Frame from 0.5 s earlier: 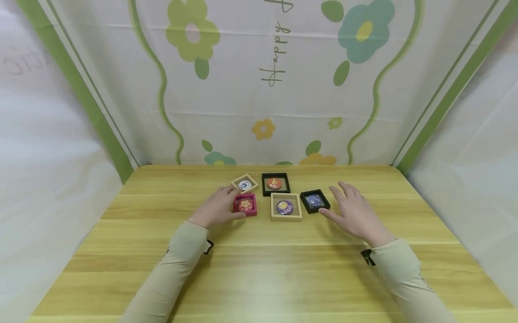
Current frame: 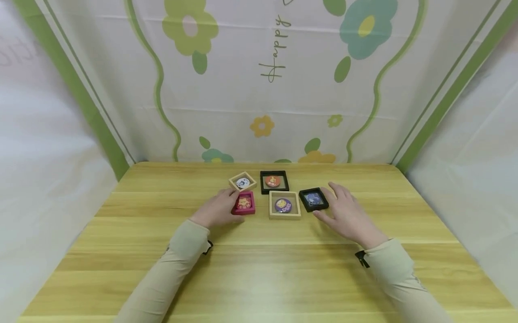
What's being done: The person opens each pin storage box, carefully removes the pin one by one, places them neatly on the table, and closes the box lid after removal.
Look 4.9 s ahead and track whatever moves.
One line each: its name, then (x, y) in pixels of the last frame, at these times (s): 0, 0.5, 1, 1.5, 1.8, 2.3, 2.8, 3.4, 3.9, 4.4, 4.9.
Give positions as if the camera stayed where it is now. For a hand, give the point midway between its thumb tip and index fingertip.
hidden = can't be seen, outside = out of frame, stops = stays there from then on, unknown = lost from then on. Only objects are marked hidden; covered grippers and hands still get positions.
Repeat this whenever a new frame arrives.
pink square pin box: (244, 203) (245, 206) (245, 208) (249, 199) (251, 195) (255, 193) (258, 195) (262, 200) (264, 201) (266, 203) (269, 205)
round red pin with yellow star figure: (244, 203) (243, 206) (244, 208) (247, 198) (249, 195) (255, 192) (257, 195) (261, 200) (263, 201) (264, 202) (267, 204)
left hand: (241, 205) (242, 207) (242, 210) (245, 202) (249, 198) (252, 196) (255, 199) (261, 203) (264, 204) (270, 201) (275, 205)
right hand: (319, 201) (318, 202) (316, 202) (314, 204) (311, 205) (302, 207) (292, 208) (281, 206) (275, 208) stops

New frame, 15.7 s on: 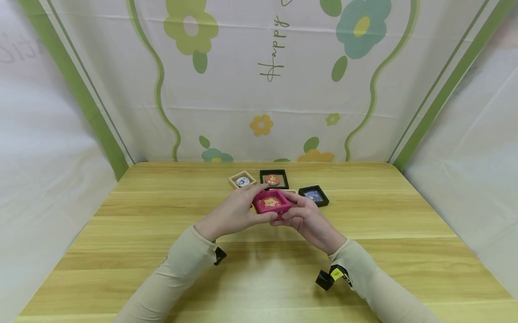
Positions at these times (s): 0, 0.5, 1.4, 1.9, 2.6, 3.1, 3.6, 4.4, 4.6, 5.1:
round red pin with yellow star figure: (271, 204) (272, 207) (270, 207) (268, 209) (268, 210) (270, 211) (271, 212) stops
left hand: (273, 203) (272, 197) (266, 188) (263, 184) (263, 183) (265, 183) (267, 185) (268, 187) stops
right hand: (278, 204) (277, 204) (278, 204) (276, 206) (279, 200) (273, 208) (270, 212) (271, 215) stops

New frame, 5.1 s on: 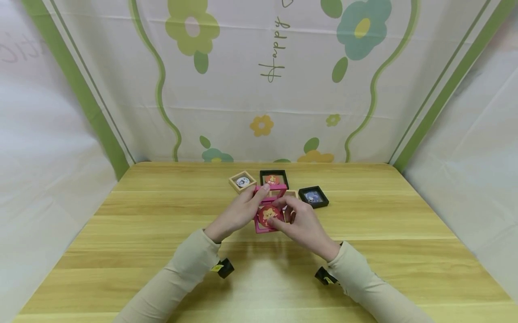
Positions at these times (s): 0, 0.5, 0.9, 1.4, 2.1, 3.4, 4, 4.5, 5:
round red pin with yellow star figure: (271, 215) (271, 216) (271, 216) (273, 214) (277, 212) (308, 218) (305, 225) (301, 226) (300, 228)
right hand: (271, 217) (270, 217) (269, 219) (270, 218) (274, 214) (308, 222) (305, 229) stops

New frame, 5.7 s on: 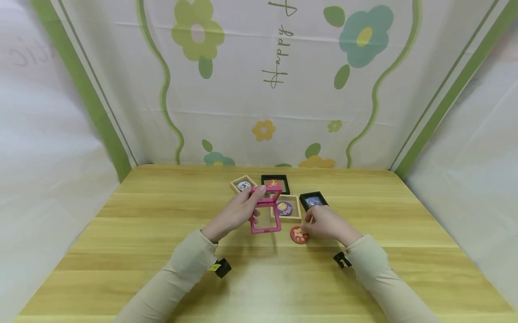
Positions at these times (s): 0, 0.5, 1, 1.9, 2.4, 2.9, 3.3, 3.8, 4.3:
pink square pin box: (265, 210) (258, 207) (230, 204) (214, 209) (213, 204) (213, 206) (216, 208) (220, 207) (220, 206)
left hand: (265, 193) (256, 188) (228, 188) (212, 194) (211, 188) (208, 190) (213, 200) (216, 210) (216, 213)
right hand: (304, 230) (300, 227) (299, 230) (299, 231) (300, 231) (299, 232) (298, 232) (296, 236) (298, 232)

